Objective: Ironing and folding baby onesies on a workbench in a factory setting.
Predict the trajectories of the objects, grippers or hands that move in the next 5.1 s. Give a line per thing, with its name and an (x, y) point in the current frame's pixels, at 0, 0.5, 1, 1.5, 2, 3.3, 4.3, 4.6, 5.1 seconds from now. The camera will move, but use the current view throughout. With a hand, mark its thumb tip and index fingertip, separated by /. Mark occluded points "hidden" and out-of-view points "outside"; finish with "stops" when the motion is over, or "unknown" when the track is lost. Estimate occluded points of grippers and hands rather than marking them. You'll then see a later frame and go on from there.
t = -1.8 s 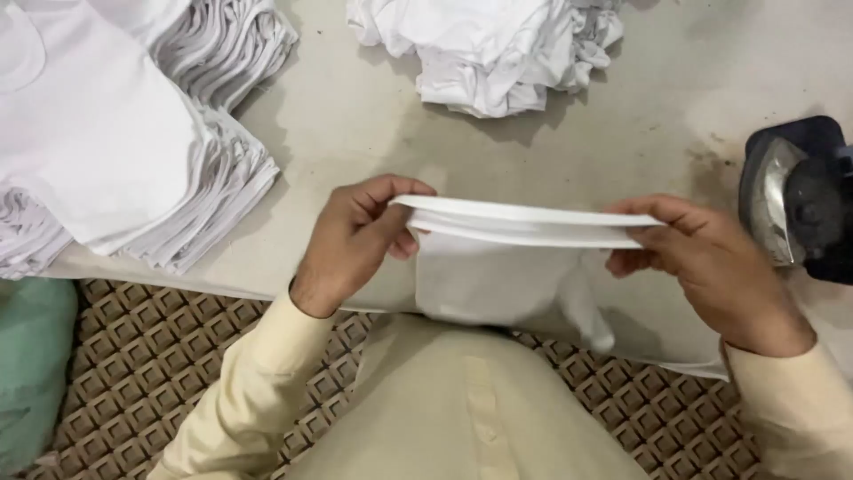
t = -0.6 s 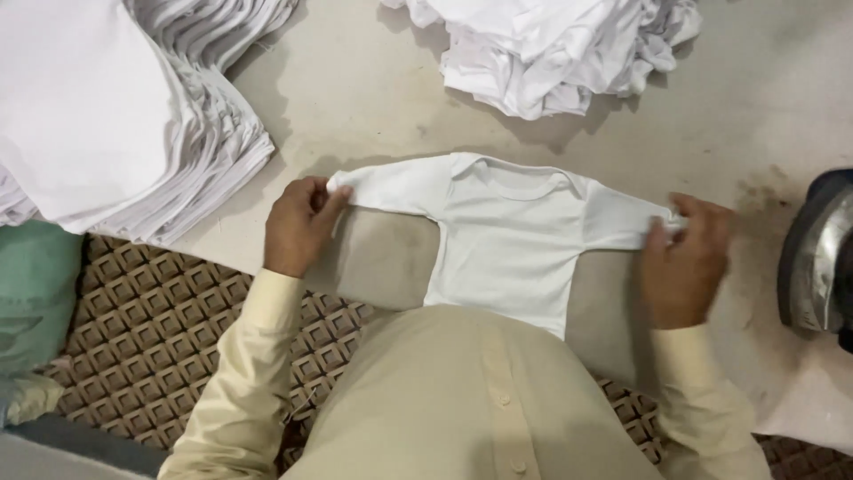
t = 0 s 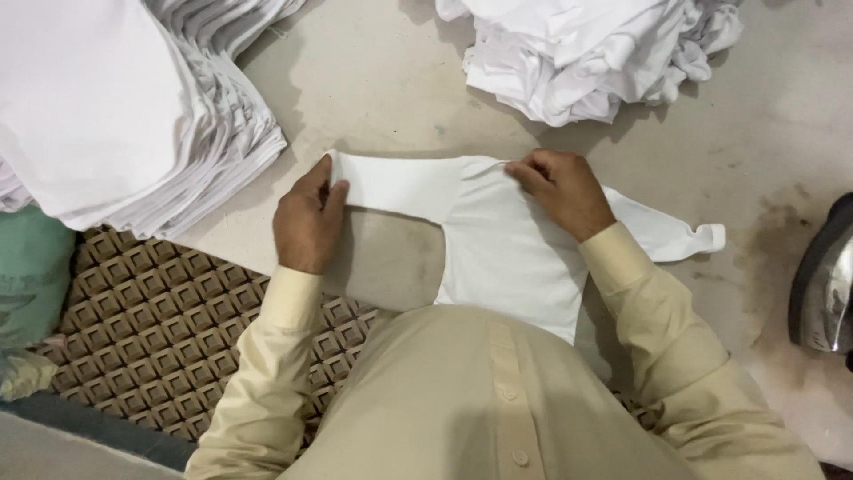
white long-sleeved baby shirt: (513, 243) (504, 255) (517, 249) (524, 261) (531, 251) (533, 243) (527, 249) (527, 249) (504, 248)
steam iron: (829, 283) (829, 283) (829, 283) (829, 283) (829, 283) (829, 283) outside (790, 270) (594, 211)
left hand: (340, 184)/(327, 157) (337, 211)/(309, 174) (507, 229)/(488, 167) (528, 235)/(537, 221) (565, 205)/(562, 185) (567, 166)/(560, 165) (622, 251)/(611, 185) (620, 253)/(610, 187) (563, 336)/(557, 333)
right hand: (509, 169)/(519, 178) (503, 208)/(485, 195) (440, 336)/(443, 323) (688, 255)/(740, 234) (704, 237)/(721, 209) (719, 245)/(721, 220) outside (832, 283)/(842, 245) (598, 199)/(596, 175)

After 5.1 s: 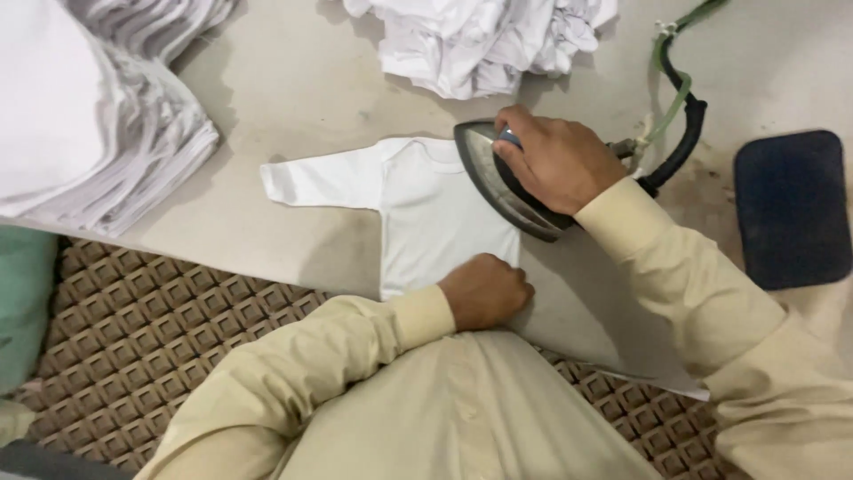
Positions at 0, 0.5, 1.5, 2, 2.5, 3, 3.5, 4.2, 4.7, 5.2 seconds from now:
white long-sleeved baby shirt: (446, 220) (450, 237) (450, 237) (450, 237) (450, 237) (450, 237) (450, 237) (450, 237) (460, 224) (257, 223)
steam iron: (530, 180) (510, 171) (300, 178) (321, 239) (353, 209) (439, 293) (477, 198) (810, 263) (783, 215) (783, 215)
left hand: (513, 301)/(507, 299) (308, 200)/(291, 180) (245, 195)/(231, 172) (254, 190)/(211, 181) (266, 190)/(226, 170) (267, 192)/(232, 171) (435, 247)/(436, 216) (459, 263)/(443, 201) (311, 167)/(291, 166) outside
right hand: (503, 147)/(502, 129) (495, 129)/(500, 95) (285, 190)/(270, 161) (322, 221)/(310, 192) (377, 151)/(389, 130) (473, 265)/(493, 238) (521, 121)/(543, 102) (823, 198)/(826, 206) (696, 169)/(715, 137) (485, 154)/(484, 142)

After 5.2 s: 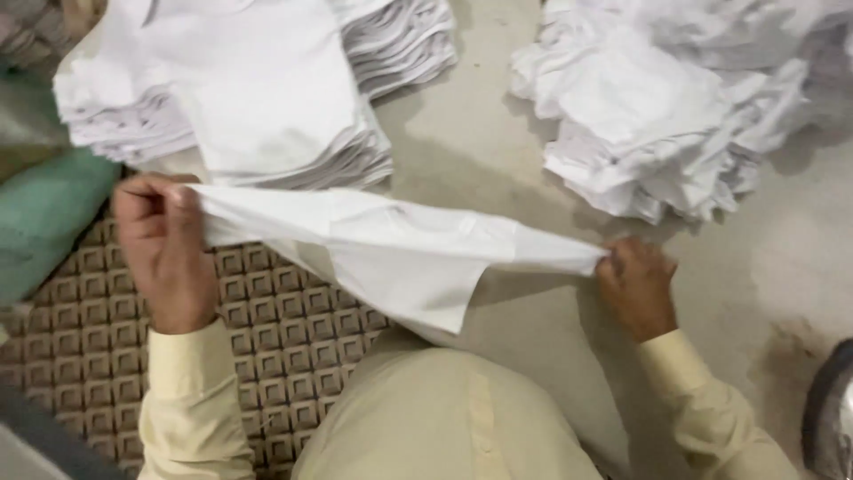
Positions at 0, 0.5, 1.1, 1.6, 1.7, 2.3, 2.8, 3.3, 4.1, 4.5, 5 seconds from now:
white long-sleeved baby shirt: (407, 260) (256, 54) (267, 79) stops
white long-sleeved baby shirt: hidden hidden hidden (695, 113) (703, 163) (588, 278) (575, 291) (565, 309) (615, 395) (633, 280) (568, 321)
left hand: (173, 191)/(173, 191) (62, 63)/(25, 35) (416, 210)/(418, 194) (558, 220)/(527, 149) (602, 192)/(595, 112) (514, 298)/(520, 277) (506, 315)/(502, 309) (463, 313)/(468, 310) (552, 293)/(582, 289) (523, 331)/(544, 319) (535, 196)/(552, 163)
right hand: (605, 265)/(605, 253) outside (576, 243)/(582, 233) (827, 70)/outside outside (598, 373)/(600, 349) (583, 380)/(580, 371) (628, 410)/(629, 402) (775, 410)/(738, 386) (683, 398)/(681, 372) (668, 274)/(689, 234)

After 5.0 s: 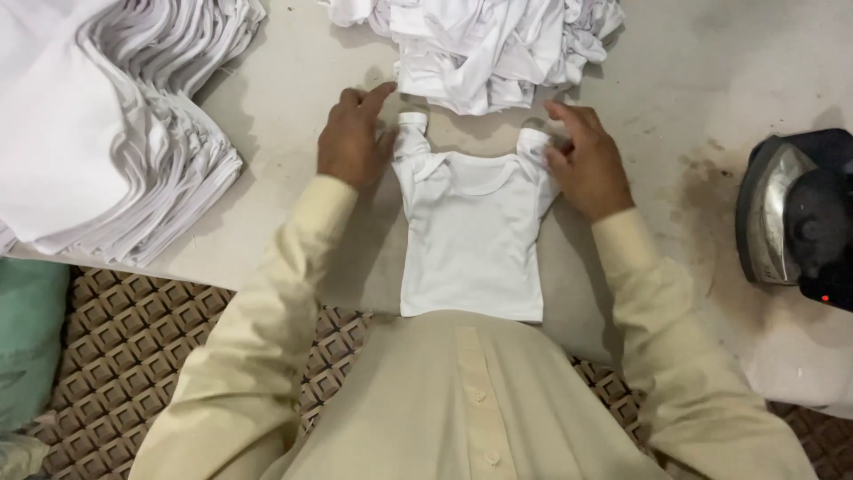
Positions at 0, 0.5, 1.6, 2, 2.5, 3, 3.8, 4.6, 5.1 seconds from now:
left hand: (391, 129)/(391, 88) (317, 188)/(307, 194) (314, 211)/(277, 188) (445, 200)/(423, 157) (442, 326)/(446, 279) (498, 182)/(515, 165) (506, 162)/(510, 165) (506, 159)/(502, 151) (560, 215)/(543, 160)
right hand: (548, 153)/(550, 104) (496, 209)/(484, 201) (436, 193)/(423, 175) (408, 329)/(415, 301) (517, 316)/(523, 301) (649, 188)/(676, 161) (617, 202)/(618, 173) (641, 195)/(636, 178) (587, 200)/(624, 164)

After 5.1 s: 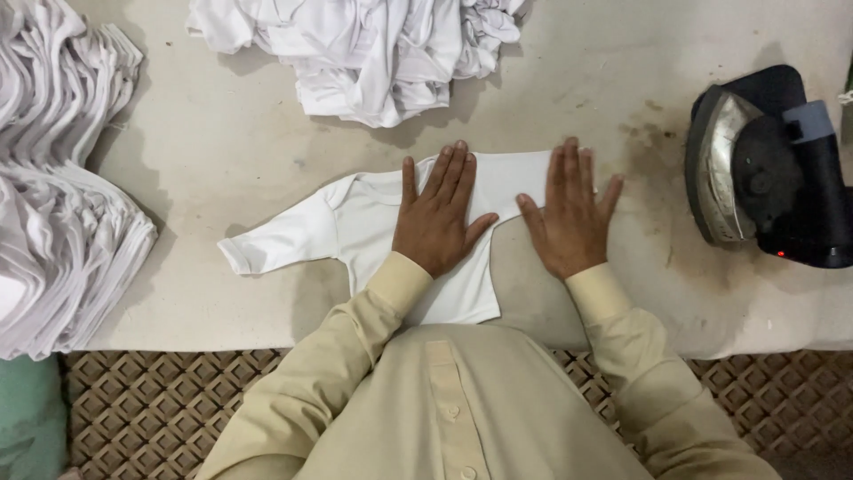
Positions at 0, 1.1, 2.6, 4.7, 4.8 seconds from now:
steam iron: (760, 173) (483, 199) (269, 246) hidden (730, 169)
left hand: (498, 215)/(472, 158) (237, 244)/(186, 232) (146, 289)/(132, 275) (237, 228)/(206, 230) (216, 230)/(206, 232)
right hand: (522, 194)/(556, 149) (447, 187)/(461, 159) (180, 277)/(197, 240) unknown

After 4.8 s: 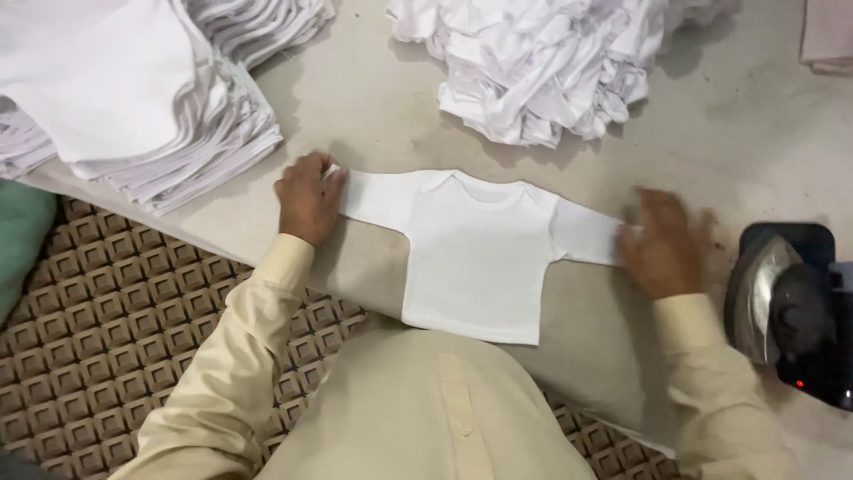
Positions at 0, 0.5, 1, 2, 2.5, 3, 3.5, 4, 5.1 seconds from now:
white long-sleeved baby shirt: (476, 260) (121, 114) (102, 33) (92, 39) stops
white long-sleeved baby shirt: hidden hidden hidden hidden hidden (393, 231) (380, 250) (403, 328) (491, 261)
left hand: (335, 168)/(322, 168) outside outside (355, 259)/(361, 252) (387, 214)/(395, 204) (322, 255)/(329, 248) (276, 278)/(280, 266) (285, 242)/(304, 257) (423, 166)/(428, 143)
right hand: (642, 230)/(675, 205) outside outside (553, 180)/(523, 209) outside (464, 260)/(452, 248) (459, 282)/(469, 263) (551, 341)/(536, 353) (599, 223)/(606, 194)

